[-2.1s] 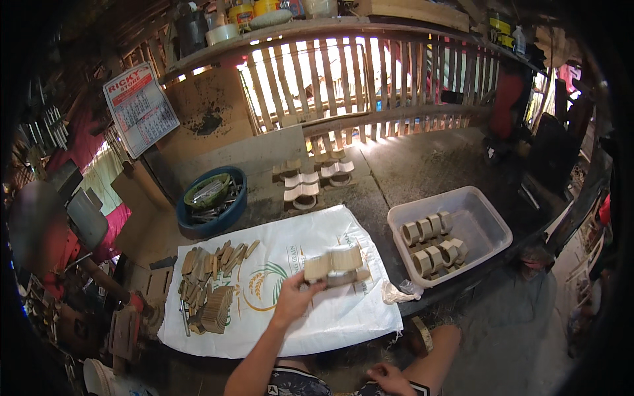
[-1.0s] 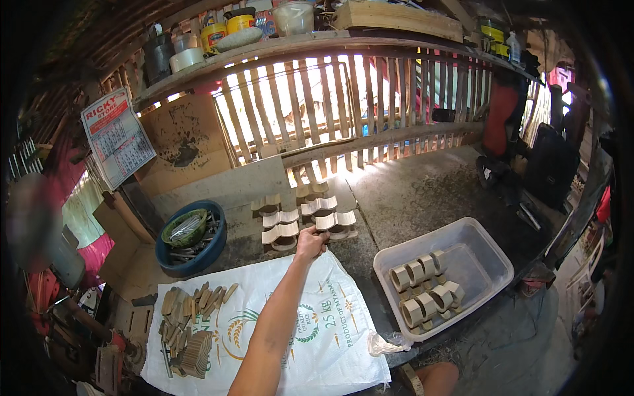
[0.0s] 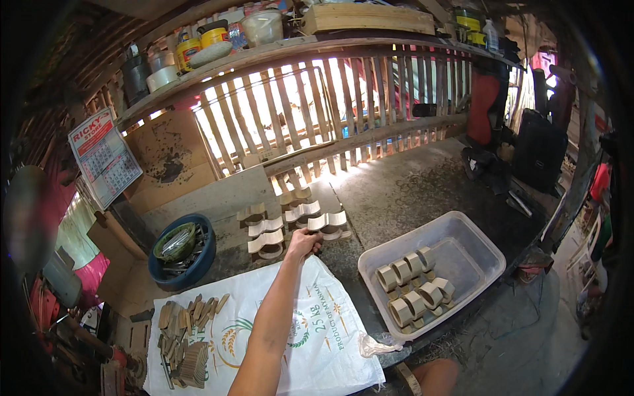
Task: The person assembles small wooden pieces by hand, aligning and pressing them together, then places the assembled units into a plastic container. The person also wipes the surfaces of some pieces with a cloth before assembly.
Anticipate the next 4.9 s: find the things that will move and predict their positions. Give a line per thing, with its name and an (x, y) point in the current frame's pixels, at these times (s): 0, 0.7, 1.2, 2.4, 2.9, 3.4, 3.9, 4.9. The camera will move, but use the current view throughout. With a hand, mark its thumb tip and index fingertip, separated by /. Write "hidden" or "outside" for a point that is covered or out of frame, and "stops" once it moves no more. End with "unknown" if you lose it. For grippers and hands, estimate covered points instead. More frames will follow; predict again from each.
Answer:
left hand: (322, 233)/(321, 234) (330, 291)/(327, 282) (337, 298)/(337, 290) (300, 241)/(306, 243) (312, 218)/(320, 227) (322, 220)/(325, 226) (327, 222)/(327, 227) (327, 222)/(327, 228)
right hand: outside outside outside (366, 378)/(353, 354) (355, 206)/(363, 210) (341, 215)/(346, 222) (339, 219)/(342, 222) (337, 220)/(341, 224)

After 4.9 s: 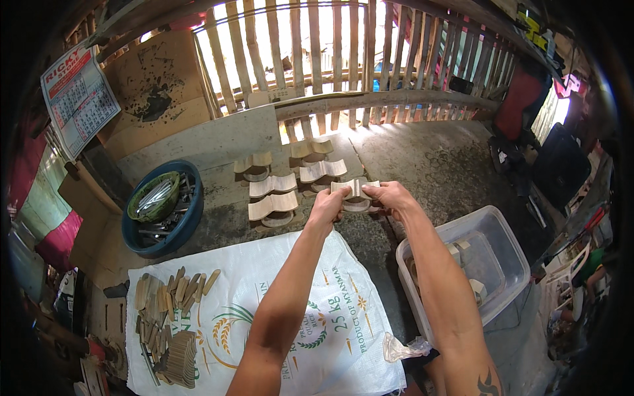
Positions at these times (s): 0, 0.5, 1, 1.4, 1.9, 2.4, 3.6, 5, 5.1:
left hand: (349, 188)/(346, 194) (344, 195)/(330, 194) (336, 287)/(336, 281) (337, 285)/(337, 281) (338, 285)/(339, 280) (338, 286)/(339, 282) (337, 284)/(339, 280) (346, 283)/(347, 278) (346, 283)/(346, 278)
right hand: (362, 187)/(363, 192) (375, 176)/(378, 188) (352, 158)/(358, 160) (323, 162)/(340, 154) (324, 168)/(335, 162) (330, 166)/(337, 162) (319, 160)/(336, 154) (291, 223)/(297, 221) (282, 195)/(290, 195)

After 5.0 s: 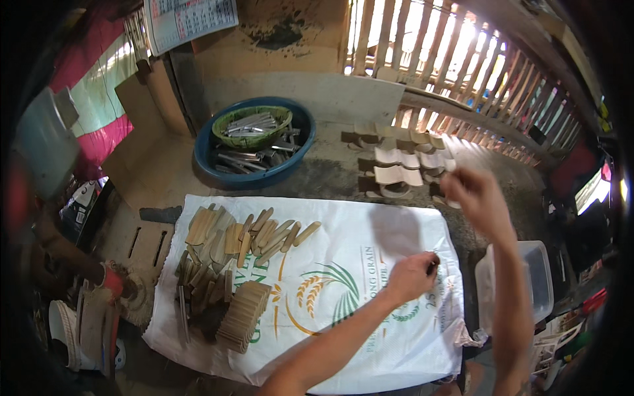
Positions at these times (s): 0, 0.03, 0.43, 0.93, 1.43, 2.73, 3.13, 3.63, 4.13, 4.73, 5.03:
white plastic glue piping bag: (463, 335) (463, 335) (463, 335) (463, 335) (463, 335) (463, 335) (463, 335) (463, 335) (464, 354) (443, 395) (452, 393)
left hand: (435, 268)/(435, 264) (436, 268)/(435, 263) (440, 269)/(438, 266) (439, 267)/(435, 267) (438, 271)/(431, 273) (435, 269)/(435, 264) (424, 260)/(424, 256) (425, 264)/(423, 257) (447, 361)/(452, 352) outside (488, 357)/(494, 348)
right hand: (446, 196)/(446, 196) (438, 170)/(438, 173) (384, 116)/(393, 115) (372, 126)/(382, 121) (377, 127)/(379, 123) (400, 130)/(414, 125) (459, 354)/(461, 344) (411, 395)/(406, 389) (435, 393)/(410, 385) (453, 391)/(444, 378) (460, 386)/(457, 379)

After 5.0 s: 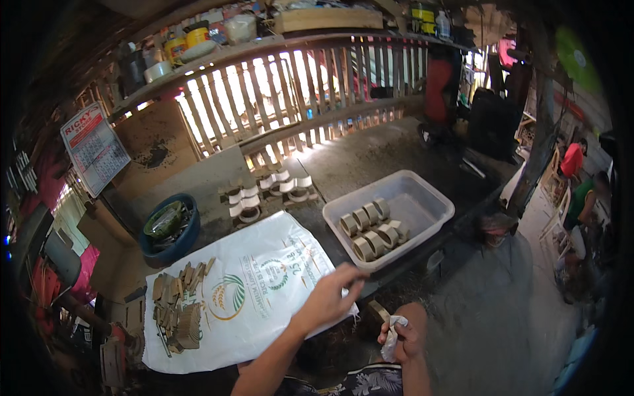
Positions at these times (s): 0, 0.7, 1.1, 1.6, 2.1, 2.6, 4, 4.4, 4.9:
white plastic glue piping bag: (393, 334) (394, 345) (392, 343) (392, 344) (391, 343) (390, 344) (400, 346) stops
wooden ring piece on flat base: (364, 250) (364, 250) (364, 250) (365, 248) (367, 245) (369, 243) (207, 262) (255, 249) (291, 249)
bunch of wooden ring pieces: (382, 240) (382, 240) (382, 240) (382, 240) (382, 240) (387, 235) (208, 254) (255, 240) (287, 238)
left hand: (359, 285)/(364, 275) (404, 231)/(402, 219) (357, 245)/(365, 224) (358, 260)/(392, 231) (368, 254)/(394, 228) (371, 246)/(393, 223) (202, 259)/(202, 242) (248, 245)/(251, 226) (287, 253)/(278, 233)
right hand: (397, 325)/(389, 320) (399, 335)/(387, 331) (398, 333)/(386, 330) (397, 334)/(385, 330) (395, 334)/(382, 331) (395, 335)/(380, 332) (409, 326)/(396, 324) (406, 328)/(391, 327) (402, 330)/(390, 330)

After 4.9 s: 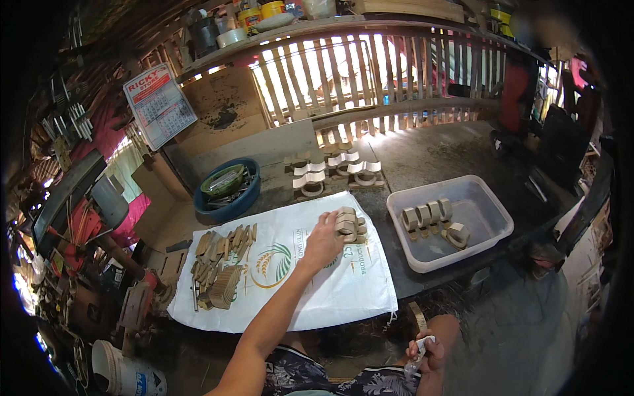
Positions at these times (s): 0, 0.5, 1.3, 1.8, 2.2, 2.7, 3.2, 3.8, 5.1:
white plastic glue piping bag: (419, 353) (412, 362) (388, 332) (382, 339) (379, 338) (380, 337) (391, 331) (379, 341) (384, 342)
wooden ring piece on flat base: (348, 232) (347, 237) (333, 309) (358, 316) (360, 315) (359, 313) (359, 315) hidden (358, 313)
left hand: (342, 235)/(337, 212) (339, 241)/(335, 230) (328, 316)/(324, 301) (352, 338)/(348, 317) (353, 340)/(350, 319) stops
right hand: (431, 340)/(419, 336) (433, 339)/(414, 348) (386, 326)/(384, 321) (368, 338)/(375, 328) (366, 334)/(372, 326) (367, 332)/(373, 325) (379, 326)/(383, 321) (366, 335)/(371, 329) (372, 336)/(377, 332)

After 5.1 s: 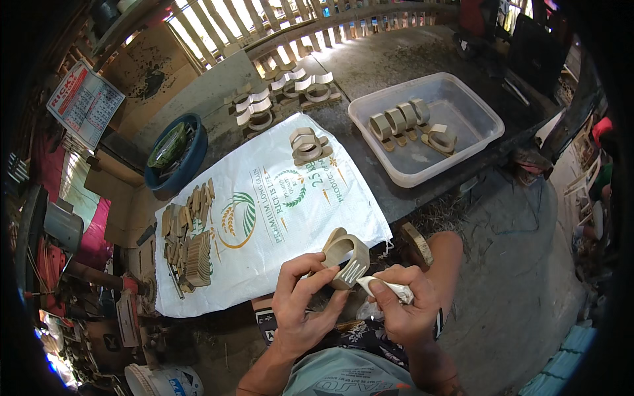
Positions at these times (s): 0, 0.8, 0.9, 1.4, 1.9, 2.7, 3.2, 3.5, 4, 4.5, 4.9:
white plastic glue piping bag: (387, 290) (386, 283) (385, 282) (385, 282) (396, 273) (394, 277) (386, 290) (393, 280) (388, 289) (393, 282) (409, 267)
wooden ring piece on flat base: (346, 257) (349, 257) (349, 258) (349, 259) hidden hidden (346, 261) (346, 261) (345, 261) (345, 262) (285, 224)
right hand: (371, 285)/(376, 279) (370, 282)/(372, 270) (368, 281)/(370, 269) (370, 277)/(371, 268) (381, 267)/(382, 260) (379, 271)/(380, 266) (370, 285)/(373, 278) (378, 276)/(380, 271) (373, 283)/(376, 277) (377, 278)/(380, 272) (400, 262)/(400, 259)

